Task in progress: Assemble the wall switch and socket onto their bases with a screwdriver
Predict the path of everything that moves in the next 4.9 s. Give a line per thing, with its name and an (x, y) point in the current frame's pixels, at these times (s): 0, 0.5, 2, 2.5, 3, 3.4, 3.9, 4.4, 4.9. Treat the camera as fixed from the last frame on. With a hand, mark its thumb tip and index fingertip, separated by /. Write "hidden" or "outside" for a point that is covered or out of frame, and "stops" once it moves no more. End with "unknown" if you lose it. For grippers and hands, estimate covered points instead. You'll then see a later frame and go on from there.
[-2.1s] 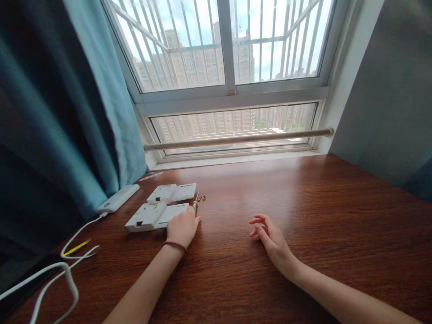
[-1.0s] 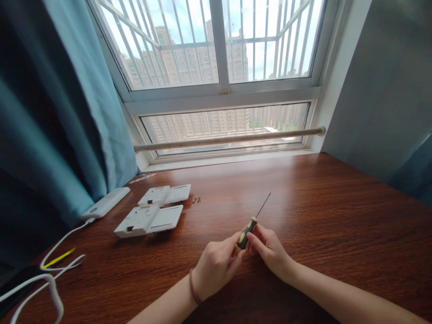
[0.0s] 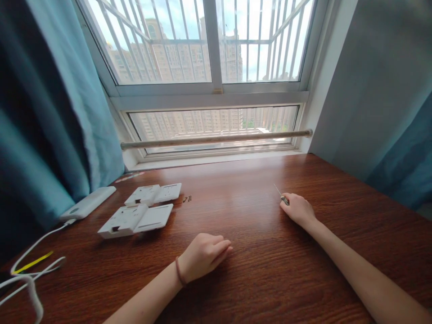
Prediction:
yellow and black screwdriver: (284, 198) (286, 200) hidden (290, 207) stops
dark grey switch mechanism: (155, 218) (155, 218) (154, 216) (210, 217) (236, 230) (233, 234) (233, 234) (236, 231) (236, 229)
white square switch frame: (155, 217) (155, 217) (156, 213) (211, 214) (237, 228) (234, 232) (235, 233) (238, 229) (238, 228)
left hand: (228, 250)/(227, 252) (227, 249)/(224, 253) (162, 218)/(160, 217) (205, 226)/(210, 216) (235, 244)/(229, 217) (231, 232)/(232, 226) (231, 234)/(232, 224) (236, 247)/(230, 217) (236, 249)/(232, 217)
right hand: (284, 202)/(283, 204) (287, 203)/(288, 206) (276, 202)/(275, 192) (240, 223)/(237, 219) (245, 220)/(242, 217) (240, 221)/(237, 220) (242, 221)/(241, 223) (244, 218)/(243, 221) (245, 215)/(244, 219)

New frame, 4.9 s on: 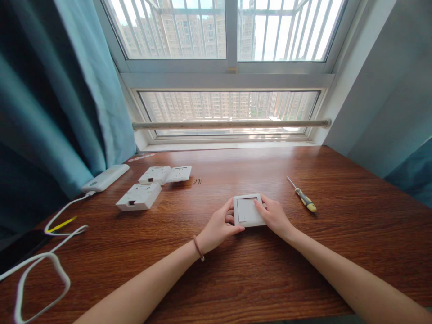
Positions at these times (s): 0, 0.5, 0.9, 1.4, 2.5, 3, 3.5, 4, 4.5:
yellow and black screwdriver: (302, 196) (302, 196) (302, 196) (302, 196) hidden hidden (296, 184) (285, 188) (284, 194)
white square switch frame: (249, 211) (248, 210) (248, 209) (248, 207) (275, 177) (279, 182) stops
white switch rocker: (249, 216) (249, 215) (249, 214) (249, 213) (249, 211) (246, 208) stops
left hand: (246, 230)/(243, 200) (245, 227)/(237, 197) (245, 227)/(235, 198) (244, 225)/(234, 193) (244, 213)/(241, 197) (257, 219)/(255, 197) stops
right hand: (256, 200)/(253, 203) (256, 201)/(253, 194) (257, 201)/(252, 195) (259, 199)/(257, 189) (276, 188)/(270, 187) (280, 190)/(277, 194) (295, 193)/(296, 186) (289, 191)/(280, 188) (285, 196)/(278, 194)

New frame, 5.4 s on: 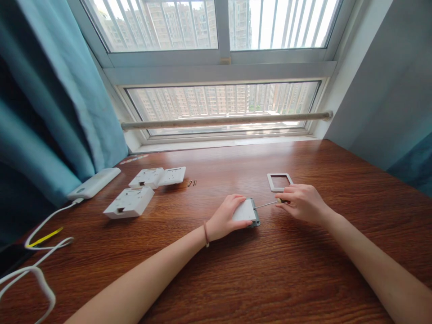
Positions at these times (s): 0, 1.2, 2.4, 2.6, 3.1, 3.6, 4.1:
yellow and black screwdriver: (281, 201) (281, 198) (281, 194) (273, 222) (268, 233) (292, 187) (292, 187)
dark grey switch mechanism: (246, 213) (246, 209) (246, 209) (248, 216) (250, 219) stops
white switch rocker: (249, 210) (248, 206) (246, 206) (250, 211) (252, 208) (283, 181) (284, 180)
left hand: (252, 224)/(251, 200) (251, 220)/(247, 193) (251, 222)/(246, 194) (254, 229)/(251, 200) (254, 236)/(250, 193) stops
right hand: (278, 204)/(277, 201) (278, 201)/(280, 199) (276, 198)/(277, 198) (265, 221)/(261, 210) (268, 222)/(258, 222) (290, 186)/(287, 184) (289, 188)/(288, 183)

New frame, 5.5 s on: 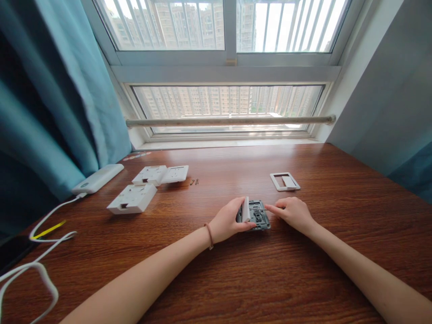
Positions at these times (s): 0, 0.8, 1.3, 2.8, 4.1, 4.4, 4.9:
yellow and black screwdriver: hidden (270, 243) (295, 185) (311, 184) (320, 192) stops
dark grey switch mechanism: (254, 216) (253, 217) (253, 215) (253, 215) (254, 218) (255, 218) (273, 194)
white switch rocker: (246, 210) (251, 219) (280, 181) stops
white square mounting box: (132, 198) (132, 198) (132, 198) (132, 198) (132, 198) (132, 198) (123, 201)
left hand: (255, 227)/(251, 200) (259, 250)/(254, 209) (252, 216)/(247, 195) (252, 221)/(251, 200) (254, 237)/(253, 197) (256, 241)/(253, 196) (163, 190)/(141, 176)
right hand: (267, 205)/(283, 218) (260, 234)/(257, 231) (287, 186)/(288, 184) (310, 184)/(313, 190) (260, 242)/(252, 201) (263, 238)/(257, 199) (287, 189)/(265, 193)

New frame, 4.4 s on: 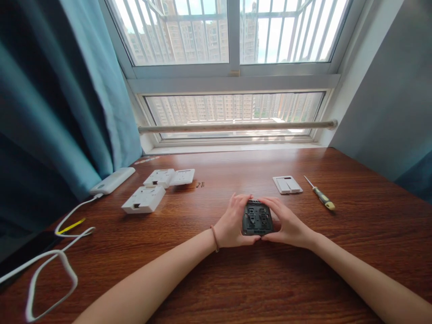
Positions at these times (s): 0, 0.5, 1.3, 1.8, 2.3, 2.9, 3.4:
dark grey switch mechanism: (257, 219) (273, 195) (274, 191) (270, 198) (261, 209) (258, 214) (259, 214)
white square mounting box: (144, 199) (138, 201) (210, 196) (252, 207) (256, 218) (258, 221) (259, 221)
left hand: (258, 241)/(255, 198) (172, 192)/(153, 178) (198, 191)/(213, 188) (237, 199)/(254, 201) (249, 214)/(245, 194) (247, 211)/(251, 198) (252, 214)/(253, 199)
right hand: (265, 237)/(259, 201) (287, 191)/(267, 195) (293, 193)/(272, 194) (279, 212)/(271, 190) (267, 231)/(263, 200) (265, 234)/(261, 197) (267, 237)/(261, 199)

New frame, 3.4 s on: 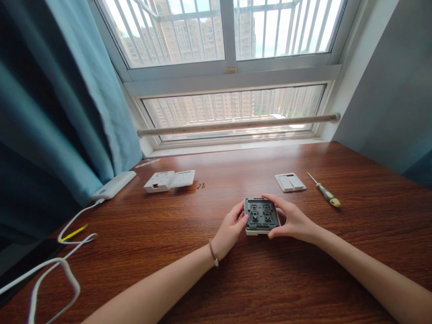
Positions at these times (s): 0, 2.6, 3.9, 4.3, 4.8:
yellow and black screwdriver: (325, 192) (318, 176) (329, 172) stops
right hand: (271, 237)/(264, 198) (320, 174)/(317, 166) (319, 169)/(316, 166) stops

